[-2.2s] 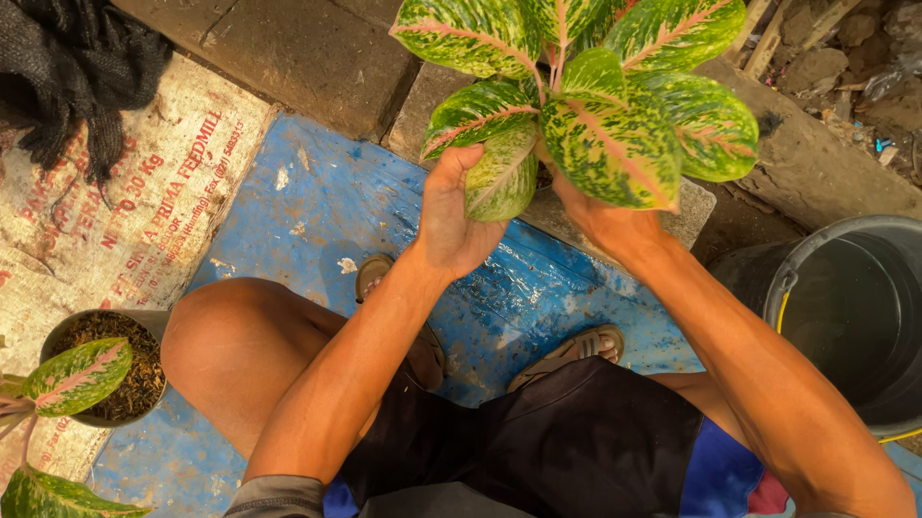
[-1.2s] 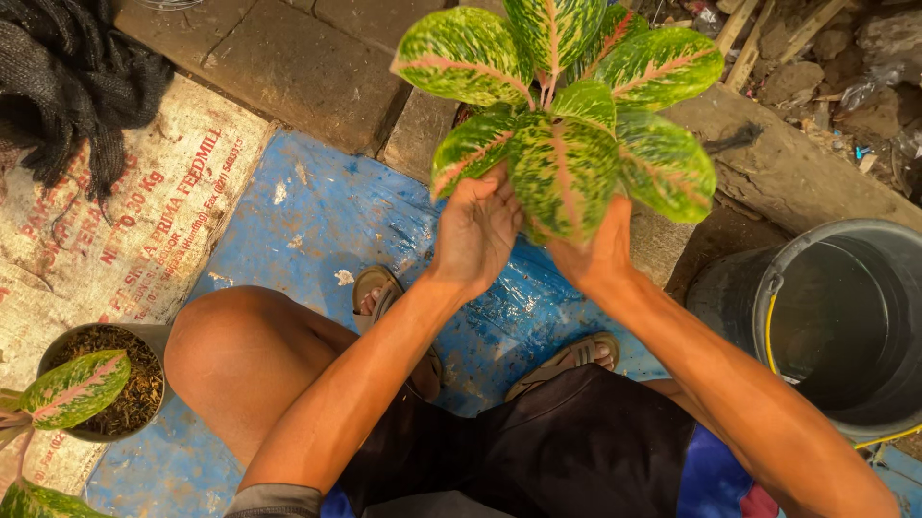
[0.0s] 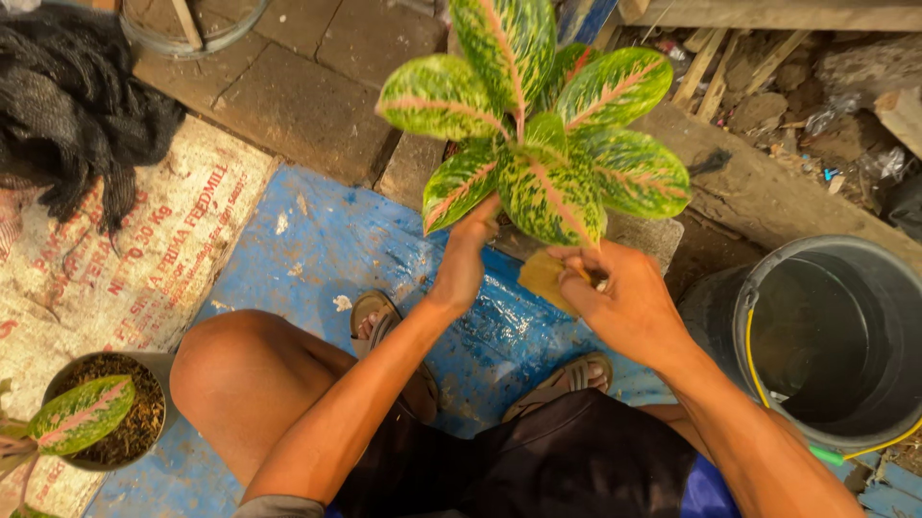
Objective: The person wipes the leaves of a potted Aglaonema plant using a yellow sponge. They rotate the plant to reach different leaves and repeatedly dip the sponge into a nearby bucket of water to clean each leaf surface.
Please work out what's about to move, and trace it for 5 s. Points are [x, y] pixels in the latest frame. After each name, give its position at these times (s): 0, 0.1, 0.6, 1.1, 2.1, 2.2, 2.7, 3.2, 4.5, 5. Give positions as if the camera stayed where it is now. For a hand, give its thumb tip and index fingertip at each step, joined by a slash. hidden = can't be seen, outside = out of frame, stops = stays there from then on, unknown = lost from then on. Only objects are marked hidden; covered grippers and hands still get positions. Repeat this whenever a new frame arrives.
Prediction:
yellow sponge: [545, 276] [560, 274] [622, 279] [701, 274] [520, 182] [505, 202] [511, 198] [530, 180] [517, 193] [496, 253]
left hand: [485, 217]/[502, 186] [498, 236]/[517, 203] [515, 227]/[520, 207] [555, 208]/[554, 198] [521, 242]/[531, 202] [514, 228]/[538, 197] [453, 176]/[520, 161] [443, 169]/[528, 159] [475, 193]/[518, 174] [474, 184]/[510, 167]
right hand: [567, 278]/[556, 251] [583, 276]/[573, 252] [644, 287]/[629, 259] [728, 272]/[720, 236] [554, 216]/[532, 190] [549, 219]/[524, 194] [560, 222]/[525, 194] [565, 228]/[533, 194] [549, 232]/[524, 208] [543, 281]/[508, 255]

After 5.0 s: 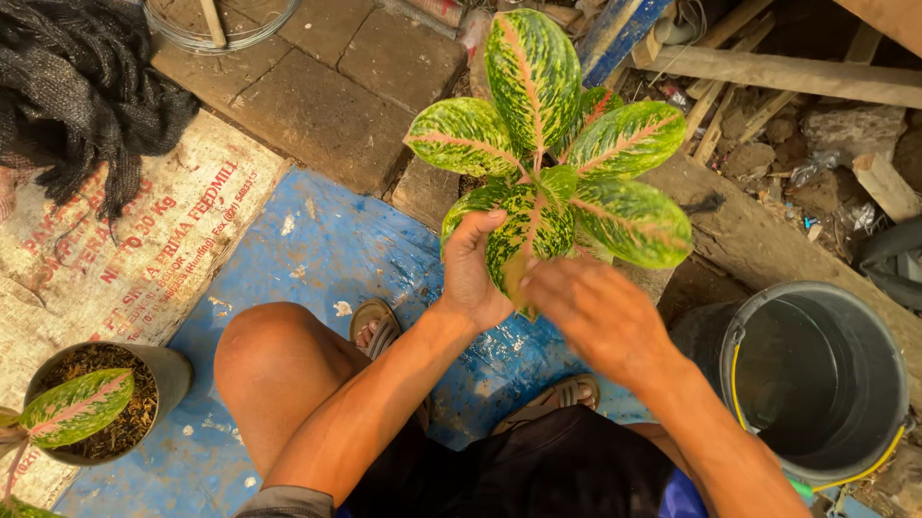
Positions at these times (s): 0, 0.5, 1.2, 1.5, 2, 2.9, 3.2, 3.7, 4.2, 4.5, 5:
yellow sponge: [517, 276] [536, 212] [529, 321] [689, 259] [683, 280] [562, 192] [531, 201] [548, 206] [537, 214] [491, 258] [548, 190]
large potted Aglaonema plant: [533, 174] [531, 174] [532, 173] [537, 170] [543, 176] [548, 165] [555, 167] [557, 168] [555, 173] [548, 172] [547, 169]
left hand: [497, 207]/[533, 195] [504, 219]/[541, 186] [513, 221]/[532, 198] [539, 243]/[535, 178] [560, 273]/[574, 237] [492, 203]/[506, 218] [487, 190]/[521, 191] [482, 182]/[522, 176] [490, 197]/[531, 195] [487, 205]/[524, 213] [505, 225]/[538, 190]
right hand: [558, 307]/[530, 280] [555, 227]/[544, 207] [565, 331]/[554, 310] [724, 270]/[723, 248] [709, 280]/[706, 255] [564, 206]/[571, 173] [547, 230]/[549, 200] [556, 226]/[556, 206] [550, 233]/[550, 209] [509, 285]/[505, 266] [558, 206]/[559, 186]

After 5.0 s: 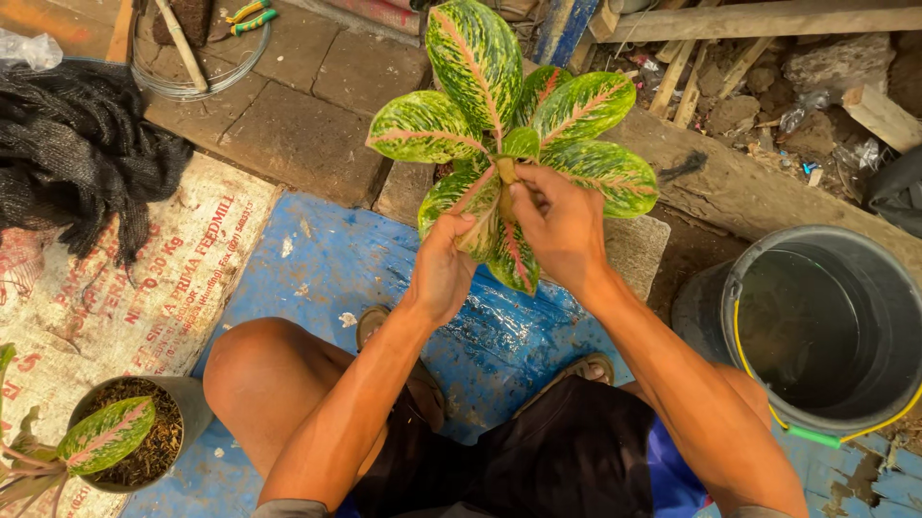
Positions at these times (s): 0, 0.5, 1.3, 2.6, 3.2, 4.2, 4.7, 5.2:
yellow sponge: [506, 176] [474, 222] [479, 252] hidden hidden [697, 248] [548, 186] [577, 181]
large potted Aglaonema plant: [504, 155] [502, 157] [508, 156] [515, 168] [515, 168] [535, 150] [542, 152] [533, 147]
left hand: [467, 217]/[496, 177] [454, 198]/[495, 181] [463, 209]/[502, 205] [512, 305]/[505, 218] [436, 277]/[440, 265] [541, 236]/[564, 173] [515, 167]/[522, 127] [520, 235]/[562, 156]
right hand: [517, 189]/[516, 170] [486, 246]/[486, 217] [496, 270]/[491, 243] [625, 239]/[618, 218] [566, 223]/[561, 212] [724, 244]/[719, 223] [555, 189]/[561, 165] [596, 197]/[584, 164]

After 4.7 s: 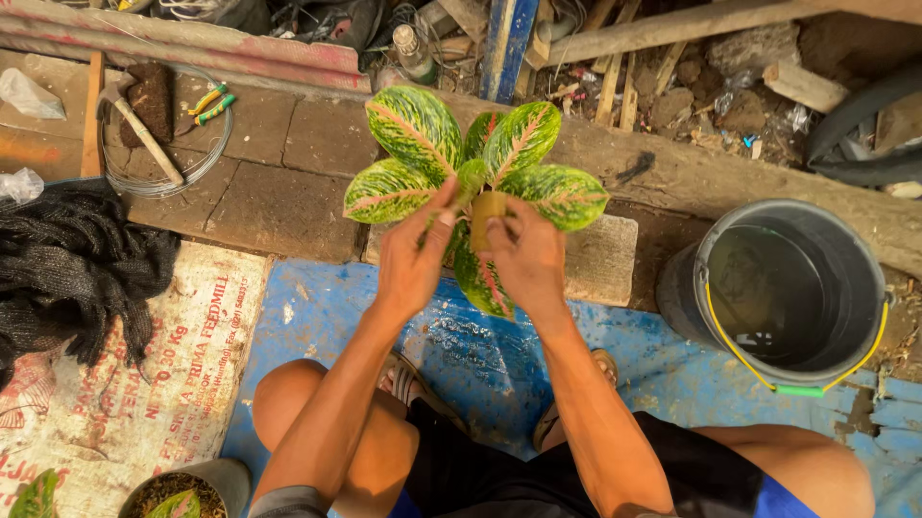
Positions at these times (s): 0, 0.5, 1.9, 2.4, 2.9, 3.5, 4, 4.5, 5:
yellow sponge: [487, 219] [507, 212] [524, 255] [532, 248] [469, 209] [470, 203] [478, 205] [463, 214] [464, 210]
left hand: [448, 213]/[449, 176] [467, 270]/[482, 199] [479, 270]/[500, 218] [459, 266]/[471, 207] [444, 205]/[452, 207] [435, 203]/[448, 198] [440, 200]/[451, 200] [434, 198]/[444, 194] [418, 191]/[433, 192]
right hand: [493, 220]/[495, 198] [525, 223]/[510, 196] [543, 260]/[528, 233] [542, 252]/[530, 232] [480, 213]/[479, 187] [475, 215]/[476, 193] [483, 205]/[487, 196] [471, 201]/[470, 200] [461, 225]/[464, 210]

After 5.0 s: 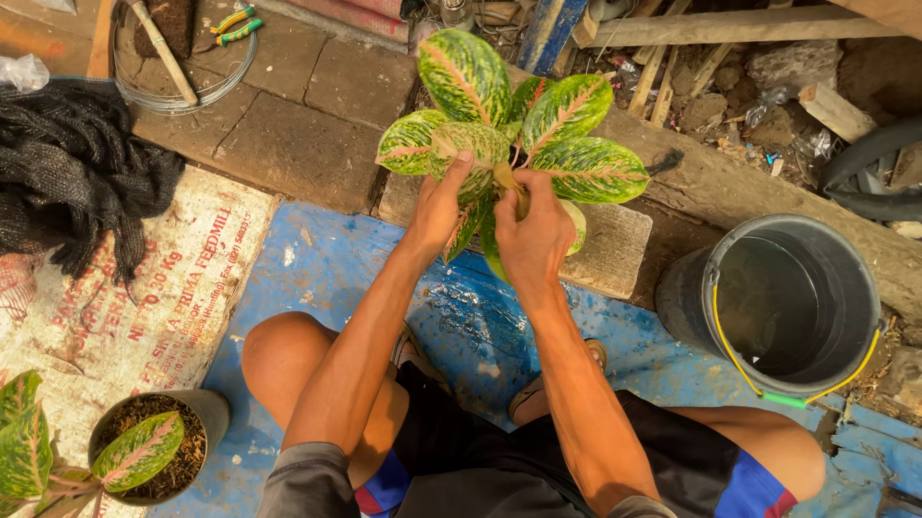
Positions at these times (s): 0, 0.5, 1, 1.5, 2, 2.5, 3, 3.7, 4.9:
yellow sponge: [509, 184] [472, 212] [508, 212] [554, 203] [575, 255] [606, 318] [589, 323] [591, 325] [595, 334]
large potted Aglaonema plant: [509, 160] [514, 172] [510, 160] [505, 166] [490, 178] [496, 177] stops
left hand: [462, 157]/[471, 162] [474, 160]/[489, 181] [510, 219]/[523, 158] [490, 224]/[539, 178] [515, 260]/[568, 235] [517, 250]/[561, 232] [527, 258]/[562, 237] [523, 258]/[559, 237] [525, 263]/[554, 239]
right hand: [502, 199]/[507, 185] [489, 214]/[490, 191] [525, 196]/[528, 181] [568, 215]/[571, 202] [597, 266]/[596, 252] [617, 263]/[599, 276] [573, 277]/[568, 281] [568, 286]/[566, 287] [577, 286]/[567, 291]

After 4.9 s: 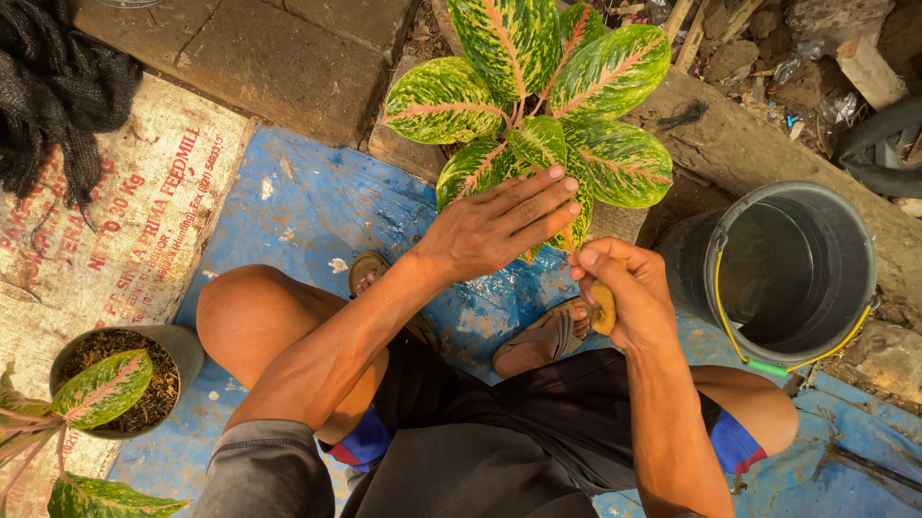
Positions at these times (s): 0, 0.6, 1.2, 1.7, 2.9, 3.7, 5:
yellow sponge: [601, 307] [634, 313] [790, 108] [597, 74] [515, 126] [647, 69] [651, 142]
large potted Aglaonema plant: [520, 127] [521, 119] [509, 109] [506, 99] [502, 108] [514, 79] [511, 90]
left hand: [537, 226]/[574, 203] [509, 239]/[533, 218] [512, 119]/[545, 152] [516, 136]/[541, 149] [514, 156]/[526, 157] [545, 146]/[555, 102] [520, 209]/[524, 245]
right hand: [588, 255]/[576, 260] [641, 261]/[608, 275] [784, 97]/[804, 30] [598, 89]/[597, 28] [539, 137]/[519, 119] [649, 58]/[645, 14] [654, 156]/[667, 103]

